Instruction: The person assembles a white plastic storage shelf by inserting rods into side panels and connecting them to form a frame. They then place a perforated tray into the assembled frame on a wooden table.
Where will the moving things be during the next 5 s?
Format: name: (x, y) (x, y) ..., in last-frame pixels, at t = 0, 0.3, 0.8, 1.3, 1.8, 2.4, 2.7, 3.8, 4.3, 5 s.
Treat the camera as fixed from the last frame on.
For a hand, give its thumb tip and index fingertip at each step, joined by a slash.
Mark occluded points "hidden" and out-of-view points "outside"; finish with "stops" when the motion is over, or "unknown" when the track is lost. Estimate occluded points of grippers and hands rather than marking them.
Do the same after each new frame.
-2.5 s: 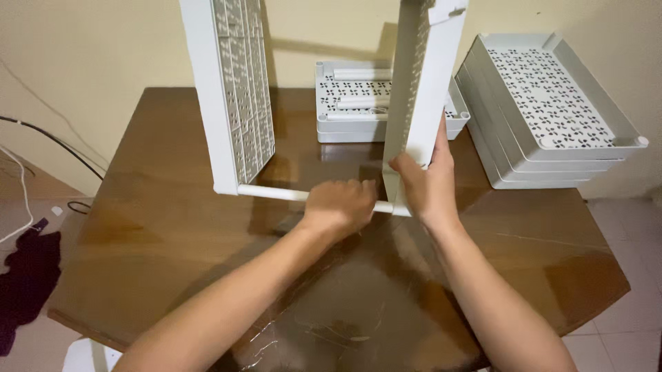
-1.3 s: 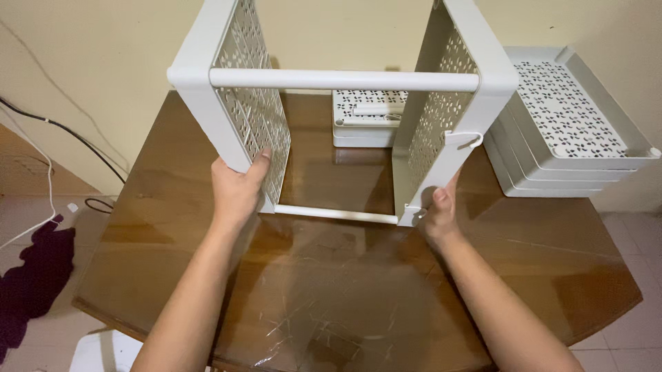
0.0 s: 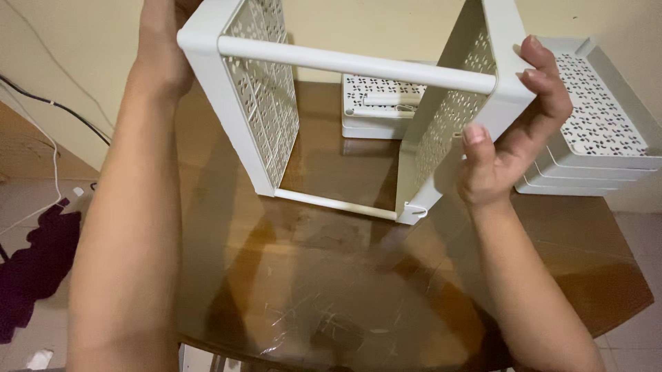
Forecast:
white plastic shelf frame: (346, 114) (346, 111) (348, 108) (347, 112) (343, 109) (344, 113) (326, 127) (189, 86) (269, 95) (302, 133)
left hand: outside outside (116, 9)/outside (262, 110)/(221, 70) (262, 116)/(200, 76) (259, 126)/(211, 83) (237, 113)/(214, 79) (216, 177)/(71, 128) (208, 186)/(168, 138) (204, 229)/(186, 203)
right hand: (466, 126)/(522, 84) (468, 113)/(522, 81) (477, 146)/(560, 72) (490, 156)/(461, 126) (477, 161)/(479, 121) (447, 120)/(439, 115) (405, 163)/(406, 135) (311, 126)/(346, 85) (363, 136)/(378, 114) (400, 221)/(405, 183)

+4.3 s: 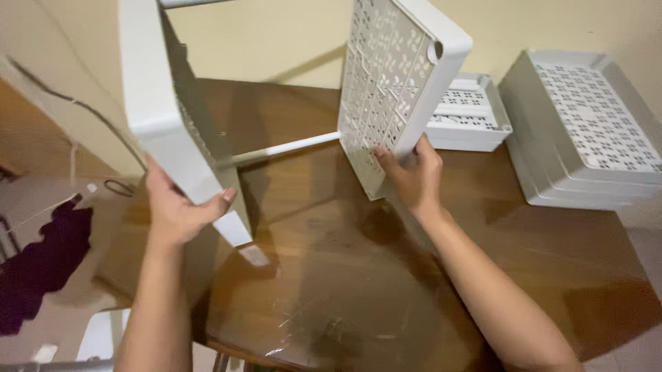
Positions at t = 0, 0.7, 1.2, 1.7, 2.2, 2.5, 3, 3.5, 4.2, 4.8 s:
white plastic shelf frame: (290, 103) (321, 142) (369, 126) (355, 119) (304, 116) (307, 118) (320, 115) (305, 117) (404, 111) (402, 113)
white plastic rod: hidden hidden hidden hidden hidden hidden hidden (513, 70) (480, 188) (443, 130)
left hand: (225, 191)/(189, 142) (220, 234)/(203, 206) (277, 184)/(252, 140) (250, 173)/(226, 149) (209, 178)/(169, 158) (216, 190)/(134, 167) (287, 197)/(227, 183) (225, 164)/(155, 131) (342, 175)/(259, 101) (315, 123)/(283, 81)
right hand: (379, 148)/(396, 126) (414, 234)/(421, 197) (514, 159)/(507, 148) (455, 130)/(465, 111) (416, 140)/(421, 112) (411, 140)/(415, 116) (419, 134)/(418, 119) (507, 83)/(510, 72) (431, 181)/(432, 150) (388, 123)/(375, 95)

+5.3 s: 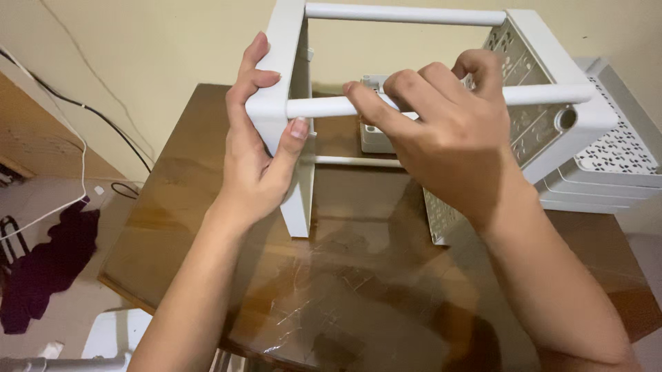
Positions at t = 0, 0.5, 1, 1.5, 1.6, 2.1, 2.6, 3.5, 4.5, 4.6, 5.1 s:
white plastic shelf frame: (398, 119) (390, 115) (387, 119) (385, 114) (386, 115) (389, 115) (389, 110) (384, 109) (387, 109) (385, 115) (383, 109)
white plastic rod: (440, 101) (417, 93) (408, 106) (407, 113) (408, 114) (399, 120) (389, 110) (379, 108) (383, 107) (383, 116) (385, 114)
left hand: (299, 121)/(271, 85) (290, 123)/(220, 55) (587, 122)/(589, 53) (603, 127)/(555, 87) (606, 128)/(550, 95) (547, 121)/(516, 108) (548, 131)/(465, 131) (526, 120)/(454, 124) (535, 95)/(481, 128) (540, 103)/(475, 146) (533, 122)/(470, 111)
right hand: (392, 92)/(361, 90) (429, 132)/(489, 64) (566, 117)/(597, 72) (553, 117)/(577, 87) (552, 120)/(587, 80) (534, 125)/(609, 82) (512, 134)/(623, 69) (504, 130)/(564, 100) (503, 142)/(558, 102) (503, 140)/(559, 101) (507, 139)/(566, 99)

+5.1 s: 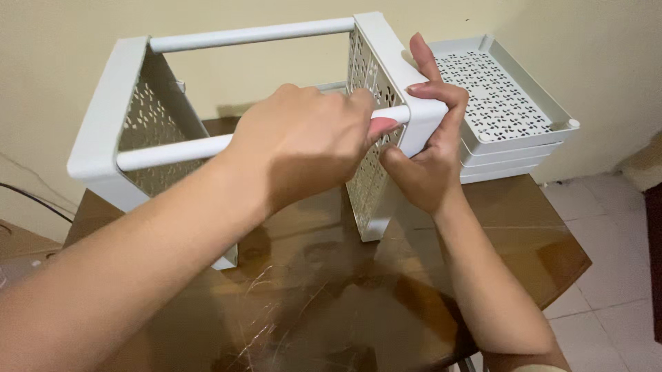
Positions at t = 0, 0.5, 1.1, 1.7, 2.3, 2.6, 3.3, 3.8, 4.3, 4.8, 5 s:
white plastic shelf frame: (279, 129) (295, 130) (287, 130) (282, 129) (288, 137) (294, 135) (286, 130) (299, 137) (299, 129) (306, 126) (292, 129)
white plastic rod: (264, 137) (285, 124) (285, 124) (307, 120) (325, 122) (316, 125) (335, 117) (325, 127) (321, 120) (316, 117) (325, 116)
left hand: (387, 127)/(342, 122) (217, 131)/(150, 35) (204, 170)/(118, 94) (203, 173)/(108, 91) (206, 179)/(108, 89) (210, 185)/(131, 99) (213, 173)/(97, 96) (219, 181)/(134, 93) (143, 89)/(147, 41) (161, 89)/(158, 46) (130, 103)/(141, 61)
right hand: (389, 141)/(415, 101) (401, 133)/(442, 85) (251, 174)/(254, 98) (204, 148)/(244, 136) (255, 125)/(284, 125) (232, 166)/(245, 127) (275, 132)/(293, 142) (234, 175)/(245, 120) (264, 131)/(260, 128) (235, 87)/(255, 103) (263, 141)/(237, 75)

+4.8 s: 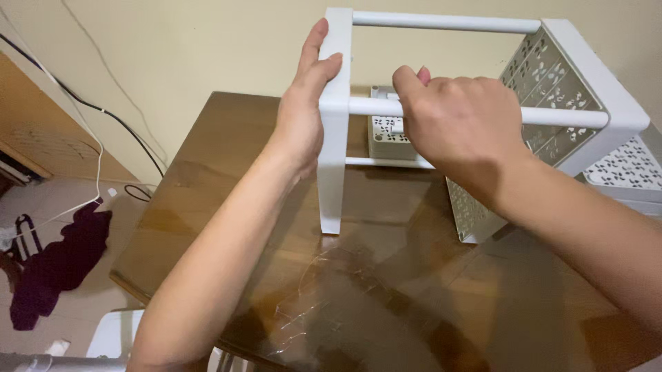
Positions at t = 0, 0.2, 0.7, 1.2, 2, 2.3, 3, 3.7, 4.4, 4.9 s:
white plastic shelf frame: (434, 122) (430, 122) (417, 130) (313, 130) (282, 102) (286, 102) (286, 102) (286, 102) (286, 102) (274, 93)
white plastic rod: (476, 114) (478, 115) (455, 125) (312, 118) (281, 56) (276, 58) stops
white plastic rod: hidden hidden hidden hidden hidden hidden (463, 136) (469, 134) (378, 166) (391, 117)
left hand: (331, 61)/(325, 20) (319, 68)/(318, 31) (335, 153)/(317, 125) (220, 166)/(189, 149) (224, 125)/(141, 108) (339, 195)/(319, 154) (439, 174)/(434, 142) (432, 176)/(442, 138) (340, 207)/(302, 175) (242, 189)/(209, 165)
right hand: (408, 70)/(417, 90) (405, 128)/(402, 59) (498, 195)/(613, 178) (381, 216)/(387, 202) (352, 158)/(362, 141) (410, 155)/(415, 146) (456, 161)/(454, 143) (458, 142)/(462, 131) (392, 179)/(394, 162) (364, 142)/(389, 116)

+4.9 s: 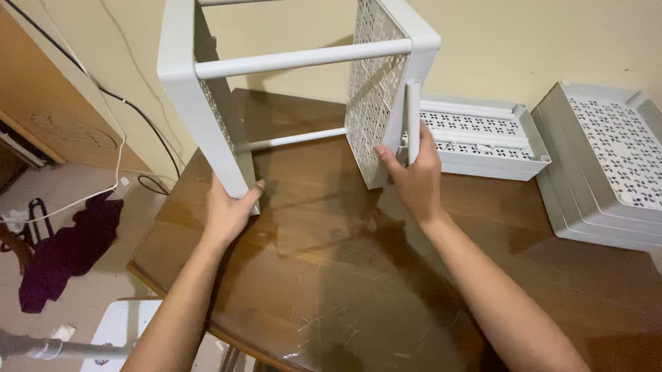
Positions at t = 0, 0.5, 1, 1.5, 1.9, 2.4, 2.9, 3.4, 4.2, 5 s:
white plastic shelf frame: (300, 93) (338, 108) (369, 95) (433, 103) (438, 100) (436, 104) (434, 113) (431, 116) (426, 109) (417, 119)
white plastic rod: (304, 58) (369, 62) hidden hidden hidden hidden hidden hidden hidden hidden
white plastic rod: (413, 122) (478, 158) (586, 162) (619, 145) (614, 142) (588, 135) (421, 204) (424, 196) (427, 190) (422, 207)
left hand: (262, 183)/(233, 159) (273, 199)/(254, 162) (289, 188)/(275, 157) (364, 156)/(333, 114) (374, 160)/(343, 115) (364, 154)/(341, 120) (358, 159)/(336, 130) (359, 158)/(333, 129) (351, 153)/(331, 126) (338, 162)/(302, 125)
right hand: (384, 145)/(411, 121) (436, 175)/(449, 156) (499, 172)/(521, 153) (549, 153)/(576, 134) (546, 150)/(579, 133) (551, 165)/(576, 141) (402, 202)/(404, 187) (403, 201)/(396, 184) (423, 189)/(441, 157) (509, 175)/(538, 142)

